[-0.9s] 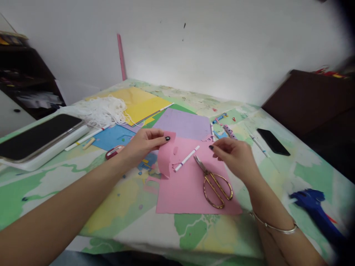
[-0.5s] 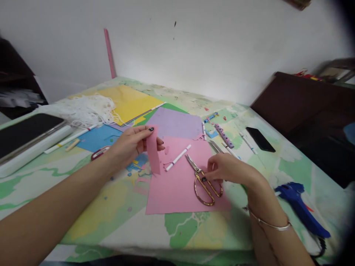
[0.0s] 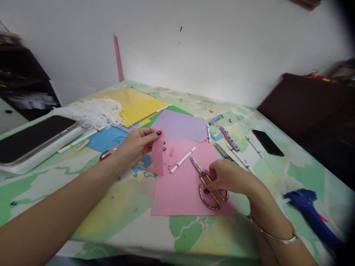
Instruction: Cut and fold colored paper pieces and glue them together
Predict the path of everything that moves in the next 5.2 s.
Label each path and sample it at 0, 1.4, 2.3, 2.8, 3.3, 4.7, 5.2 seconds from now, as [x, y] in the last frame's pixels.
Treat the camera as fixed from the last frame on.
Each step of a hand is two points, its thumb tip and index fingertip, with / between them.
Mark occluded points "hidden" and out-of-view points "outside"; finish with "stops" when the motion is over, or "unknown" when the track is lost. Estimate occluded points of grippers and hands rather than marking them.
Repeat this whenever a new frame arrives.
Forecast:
long pink paper strip: [158, 154] [174, 177] [173, 177] [175, 184] [174, 182] [170, 201] [169, 191]
left hand: [163, 134]/[164, 136] [184, 168]/[182, 158] [184, 165]/[180, 165] [188, 170]/[174, 177] [187, 171]/[176, 177] [182, 172]/[182, 164] [180, 169]/[182, 158]
right hand: [208, 187]/[216, 185] [188, 156]/[188, 160] [189, 156]/[187, 164] [185, 162]/[185, 168] [185, 160]/[186, 165] [180, 167]/[183, 172] [186, 157]/[191, 175]

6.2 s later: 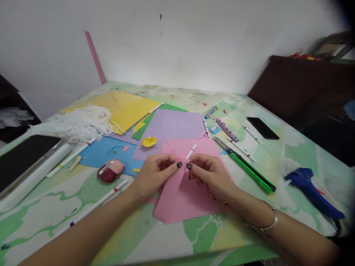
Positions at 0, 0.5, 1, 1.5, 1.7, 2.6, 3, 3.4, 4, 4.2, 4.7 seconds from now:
long pink paper strip: [169, 192] [171, 195] [173, 198] [178, 194] [181, 193] [181, 196] [180, 198] [181, 194] [161, 176] [163, 170] [157, 172]
green utility knife: [246, 166] [246, 166] [246, 166] [246, 166] [246, 166] [246, 166] [246, 166] [246, 166] [246, 166] [246, 166] [240, 152]
left hand: [182, 164]/[181, 170] [185, 167]/[185, 172] [186, 171]/[187, 171] [188, 174]/[184, 173] [188, 173]/[184, 178] [189, 176]/[184, 179] [190, 177]/[187, 181] [189, 176]/[184, 179] [172, 157]/[165, 157] [172, 156]/[164, 156] [170, 155]/[163, 149]
right hand: [189, 166]/[188, 167] [186, 171]/[185, 165] [188, 167]/[187, 167] [190, 163]/[191, 164] [192, 161]/[193, 163] [191, 161]/[187, 162] [192, 163]/[192, 167] [198, 157]/[194, 164] [219, 185]/[216, 176] [226, 169]/[226, 163] [232, 152]/[232, 155]

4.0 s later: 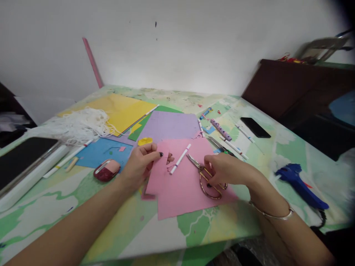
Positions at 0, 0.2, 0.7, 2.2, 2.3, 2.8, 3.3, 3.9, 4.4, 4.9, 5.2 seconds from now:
green utility knife: [219, 146] [219, 146] [230, 149] [205, 158] [205, 159] [202, 158] [198, 160] [196, 160] [193, 158] stops
left hand: [166, 155]/[159, 155] [166, 154]/[158, 154] [164, 153]/[158, 148] [165, 149]/[165, 150] [168, 150]/[167, 151] [171, 152]/[170, 152] [170, 150]/[168, 154] [171, 153]/[168, 158] [172, 155]/[175, 162] [173, 156]/[175, 166] [172, 155]/[174, 165]
right hand: [212, 181]/[209, 173] [218, 166]/[219, 160] [224, 149]/[224, 153] [207, 163]/[203, 165] [206, 163]/[201, 164] [202, 162]/[199, 165] [198, 163]/[196, 165] [195, 163]/[190, 163] [194, 162]/[188, 162] [194, 160]/[189, 161] [195, 159]/[189, 158]

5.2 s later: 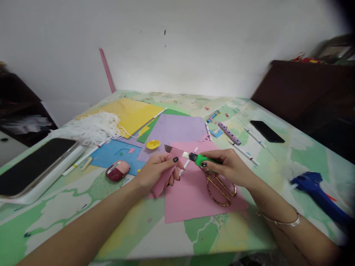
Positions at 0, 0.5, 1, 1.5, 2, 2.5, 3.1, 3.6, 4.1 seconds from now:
long pink paper strip: [163, 180] [160, 181] [160, 190] [161, 178] hidden hidden hidden hidden hidden
green utility knife: [202, 160] [220, 144] [234, 160] stops
small pink paper piece: hidden [176, 156] [186, 166] [194, 161] [188, 162] [188, 167] stops
left hand: [180, 158]/[182, 169] [179, 162]/[179, 173] [188, 171]/[183, 184] [173, 166]/[165, 179] [184, 170]/[184, 159] [186, 173]/[186, 173] [190, 172]/[185, 171] [189, 168]/[181, 163] [189, 168]/[185, 167]
right hand: [203, 164]/[196, 162] [220, 147]/[217, 148] [194, 164]/[190, 163] [199, 159]/[197, 159] [202, 165]/[192, 161] [192, 169]/[191, 169] [191, 169]/[195, 166] [191, 168]/[194, 163] [190, 167]/[193, 164]

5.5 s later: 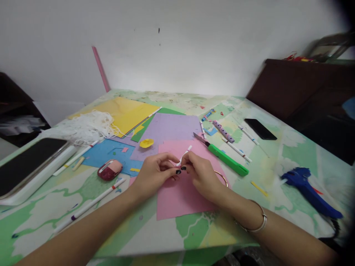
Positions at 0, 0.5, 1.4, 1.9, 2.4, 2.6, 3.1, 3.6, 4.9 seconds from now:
gold-handled scissors: [219, 180] [219, 180] [207, 161] [188, 171] stops
small pink paper piece: [179, 165] [171, 164] [162, 149] [169, 154] [170, 156] stops
left hand: [182, 170]/[180, 165] [176, 161]/[173, 160] [166, 151]/[162, 149] [174, 158]/[171, 157] [175, 159]/[174, 157] stops
right hand: [189, 167]/[183, 169] [201, 160]/[204, 164] [206, 167]/[202, 157] [179, 176]/[192, 175] [175, 178]/[187, 176] [174, 178]/[186, 175] [174, 177]/[185, 174] [174, 176]/[185, 174] [174, 174]/[188, 176]

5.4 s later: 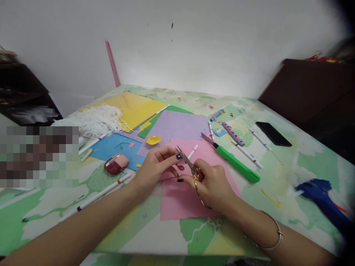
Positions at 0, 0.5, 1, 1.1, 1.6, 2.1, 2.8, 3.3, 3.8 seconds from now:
small pink paper piece: [180, 154] [179, 154] [179, 156] [179, 156] [179, 157] [179, 158] [179, 161] stops
left hand: [182, 156]/[183, 158] [181, 156]/[183, 157] [180, 157]/[182, 158] [180, 157]/[181, 158] [180, 158]/[180, 159] [179, 160]/[180, 161] [180, 163]/[180, 164] [179, 164]/[180, 166] [179, 166]/[180, 169]
right hand: [181, 174]/[196, 178] [181, 174]/[196, 177] [180, 177]/[195, 178] [180, 177]/[196, 177] [181, 179]/[195, 177] [183, 178]/[197, 177] [185, 180]/[202, 178] [187, 182]/[204, 178] [189, 184]/[205, 177]

